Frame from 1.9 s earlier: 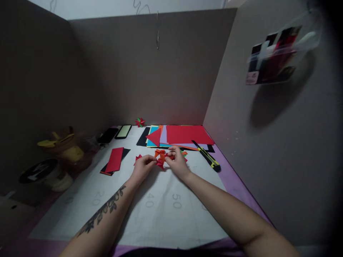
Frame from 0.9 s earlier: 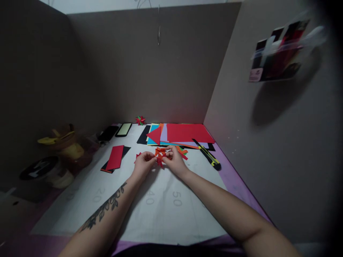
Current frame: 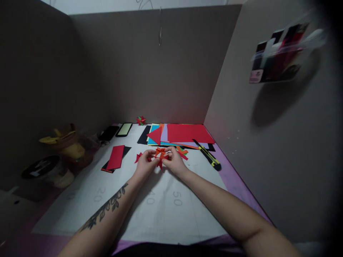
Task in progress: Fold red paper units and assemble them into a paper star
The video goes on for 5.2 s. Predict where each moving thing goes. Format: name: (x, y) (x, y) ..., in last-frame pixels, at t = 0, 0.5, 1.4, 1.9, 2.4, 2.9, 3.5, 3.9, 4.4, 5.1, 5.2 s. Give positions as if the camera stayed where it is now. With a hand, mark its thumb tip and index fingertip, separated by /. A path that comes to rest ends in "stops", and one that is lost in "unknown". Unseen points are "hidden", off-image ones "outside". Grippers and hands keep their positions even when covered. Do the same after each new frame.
left hand: (160, 159)/(156, 154) (160, 157)/(155, 154) (157, 161)/(161, 157) (157, 161)/(160, 162) (156, 161)/(159, 160) (156, 159)/(155, 161) (159, 161)/(160, 159) (160, 162)/(160, 163) (161, 162)/(160, 161) (160, 159)/(158, 163) (160, 158)/(157, 164)

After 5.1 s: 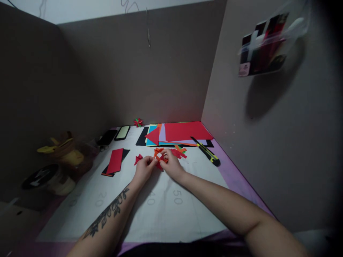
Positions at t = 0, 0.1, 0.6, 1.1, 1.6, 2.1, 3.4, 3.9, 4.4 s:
folded red paper unit: hidden hidden hidden hidden (155, 164) (146, 160) (152, 150) (154, 158) (156, 160)
left hand: (158, 160)/(156, 164) (158, 159)/(155, 165) (156, 158)/(154, 164) (158, 160)/(153, 157) (158, 165)/(154, 158) (143, 154)/(140, 152) (155, 152)/(155, 155) (158, 161)/(157, 160) (160, 163)/(157, 163)
right hand: (162, 161)/(161, 155) (162, 161)/(161, 155) (162, 161)/(163, 154) (161, 159)/(163, 153) (160, 163)/(162, 154) (171, 151)/(175, 148) (169, 153)/(171, 149) (166, 156)/(169, 148) (166, 156)/(168, 148)

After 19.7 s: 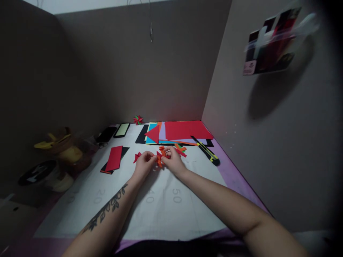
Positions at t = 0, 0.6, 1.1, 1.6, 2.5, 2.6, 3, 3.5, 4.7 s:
left hand: (157, 156)/(155, 158) (158, 157)/(155, 158) (159, 159)/(155, 155) (156, 156)/(153, 153) (157, 156)/(154, 156) (157, 156)/(153, 157) (158, 157)/(153, 159) (159, 159)/(151, 149) (161, 161)/(155, 153)

